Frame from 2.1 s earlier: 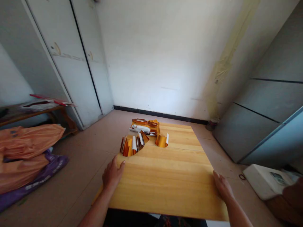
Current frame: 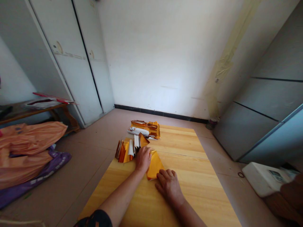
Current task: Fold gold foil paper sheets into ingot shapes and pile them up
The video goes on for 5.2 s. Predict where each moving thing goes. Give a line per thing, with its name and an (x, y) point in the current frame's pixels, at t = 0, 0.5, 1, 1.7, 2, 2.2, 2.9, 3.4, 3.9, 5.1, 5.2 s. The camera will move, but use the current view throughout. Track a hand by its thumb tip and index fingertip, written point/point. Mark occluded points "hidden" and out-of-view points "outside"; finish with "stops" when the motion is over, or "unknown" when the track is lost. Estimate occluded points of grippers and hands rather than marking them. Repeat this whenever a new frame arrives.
gold foil paper sheet with white back: (155, 166) (155, 173) (156, 169) (164, 166) (165, 181) (165, 180) (165, 171) stops
left hand: (150, 153)/(152, 150) (148, 171)/(153, 171) (147, 162)/(152, 156) (152, 166)/(159, 169) (152, 184)/(157, 189) (151, 186)/(159, 185) (158, 169)/(161, 160) (158, 167)/(158, 167) (160, 168)/(160, 168) (159, 173)/(163, 166) (158, 173)/(162, 165)
right hand: (157, 183)/(157, 176) (162, 181)/(161, 185) unknown

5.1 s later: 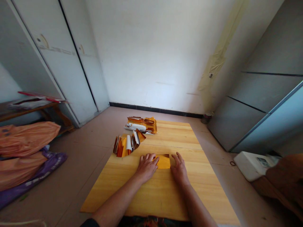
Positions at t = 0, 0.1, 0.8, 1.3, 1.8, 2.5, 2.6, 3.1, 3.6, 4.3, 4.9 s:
left hand: (156, 166)/(160, 158) (156, 165)/(160, 158) (151, 164)/(158, 163) (154, 167)/(155, 166) (158, 168)/(158, 164) (157, 156)/(158, 153) (156, 156)/(157, 153) (157, 157)/(156, 153) (157, 156)/(157, 157) (157, 158)/(157, 157) (152, 157)/(157, 155)
right hand: (174, 167)/(171, 156) (174, 167)/(171, 156) (164, 167)/(161, 165) (163, 168)/(161, 165) (163, 165)/(162, 164) (168, 156)/(165, 153) (167, 156)/(165, 153) (167, 156)/(165, 153) (165, 157)/(164, 159) (162, 158)/(165, 158) (168, 157)/(165, 155)

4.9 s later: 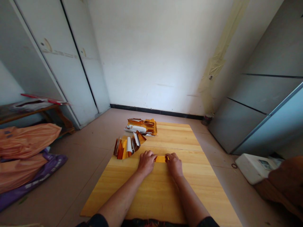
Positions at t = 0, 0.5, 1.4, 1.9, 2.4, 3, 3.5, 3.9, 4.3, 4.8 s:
left hand: (153, 159)/(158, 157) (154, 159)/(159, 156) (152, 160)/(156, 159) (154, 162)/(157, 163) (156, 160)/(157, 163) (155, 159)/(154, 160) (155, 159)/(154, 158) (157, 159)/(158, 161) (157, 163)/(158, 164) (157, 163)/(158, 165)
right hand: (169, 159)/(165, 157) (167, 159)/(164, 158) (167, 159)/(164, 156) (166, 161)/(165, 162) (168, 162)/(167, 162) (169, 160)/(170, 162) (169, 159)/(171, 161) (168, 159)/(167, 160) (166, 159)/(167, 160) (170, 160)/(169, 160)

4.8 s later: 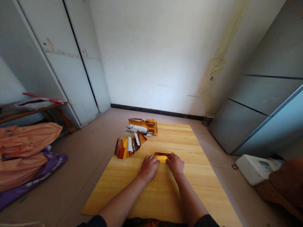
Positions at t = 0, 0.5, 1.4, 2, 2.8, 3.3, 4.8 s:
left hand: (157, 163)/(159, 165) (158, 163)/(159, 165) (157, 161)/(158, 161) (156, 161)/(157, 154) (156, 161)/(157, 152) (156, 161)/(157, 159) (158, 175)/(161, 165)
right hand: (170, 160)/(169, 160) (164, 160)/(168, 158) (170, 160)/(167, 157) (170, 159)/(166, 155) (170, 160)/(165, 154) (168, 159)/(166, 159) (166, 174)/(166, 170)

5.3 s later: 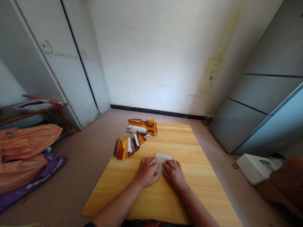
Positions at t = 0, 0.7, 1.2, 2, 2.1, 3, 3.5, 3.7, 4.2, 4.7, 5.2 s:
left hand: (159, 174)/(160, 167) (162, 173)/(160, 170) (159, 169)/(159, 169) (159, 169)/(159, 169) (158, 169)/(159, 167) (161, 176)/(160, 168) (161, 176)/(159, 168) (160, 173)/(159, 168) (157, 169)/(157, 169) (157, 169)/(158, 169) (156, 165)/(158, 167)
right hand: (164, 169)/(162, 166) (169, 167)/(169, 169) (170, 161)/(165, 153) (166, 165)/(162, 163) (166, 166)/(161, 162) (167, 175)/(165, 168) (167, 170)/(165, 168) (167, 168)/(165, 168) (168, 169)/(167, 170) (169, 171)/(166, 169) (168, 173)/(165, 173)

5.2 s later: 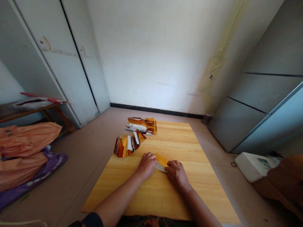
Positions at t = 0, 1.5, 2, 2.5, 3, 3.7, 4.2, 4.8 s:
gold foil paper sheet with white back: (161, 163) (160, 162) (161, 161) (160, 162) (159, 160) (161, 156) stops
left hand: (156, 163)/(157, 165) (159, 173)/(161, 170) (158, 174)/(161, 168) (158, 176)/(163, 169) (158, 173)/(162, 166) (158, 165)/(159, 163) (158, 163)/(158, 163) (157, 167)/(160, 167)
right hand: (167, 170)/(164, 170) (166, 166)/(166, 168) (165, 166)/(165, 167) (166, 164)/(166, 166) (168, 164)/(165, 164) (166, 163)/(163, 163) (162, 165)/(160, 166) (162, 166)/(159, 163)

